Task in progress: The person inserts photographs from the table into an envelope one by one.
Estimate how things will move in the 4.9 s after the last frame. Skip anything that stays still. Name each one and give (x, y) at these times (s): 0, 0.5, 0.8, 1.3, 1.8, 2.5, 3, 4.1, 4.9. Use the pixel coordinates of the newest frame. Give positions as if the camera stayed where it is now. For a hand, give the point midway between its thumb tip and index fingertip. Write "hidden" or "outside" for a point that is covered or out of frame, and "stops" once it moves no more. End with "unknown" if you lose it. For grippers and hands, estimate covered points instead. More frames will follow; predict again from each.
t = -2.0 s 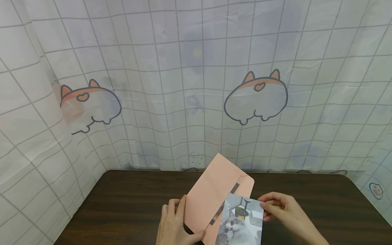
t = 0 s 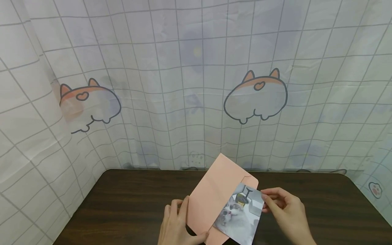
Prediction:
cat photograph: (238, 214) (238, 212) (237, 212) (235, 213) (233, 213) (231, 215) (230, 216) (229, 214) (230, 212)
right hand: (258, 191) (258, 190) (255, 191) (253, 192) (249, 192) (246, 202) (244, 202) (240, 198) (234, 203)

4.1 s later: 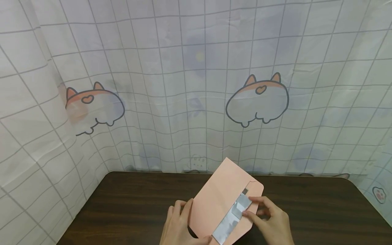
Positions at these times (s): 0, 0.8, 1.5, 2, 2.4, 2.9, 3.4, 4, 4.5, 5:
cat photograph: (232, 218) (232, 216) (233, 220) (233, 219) (233, 219) (233, 218) (237, 213) (239, 210) stops
right hand: (242, 201) (236, 207) (247, 197) (248, 199) (247, 199) (244, 195) (248, 190) (249, 187) (247, 186) (247, 189)

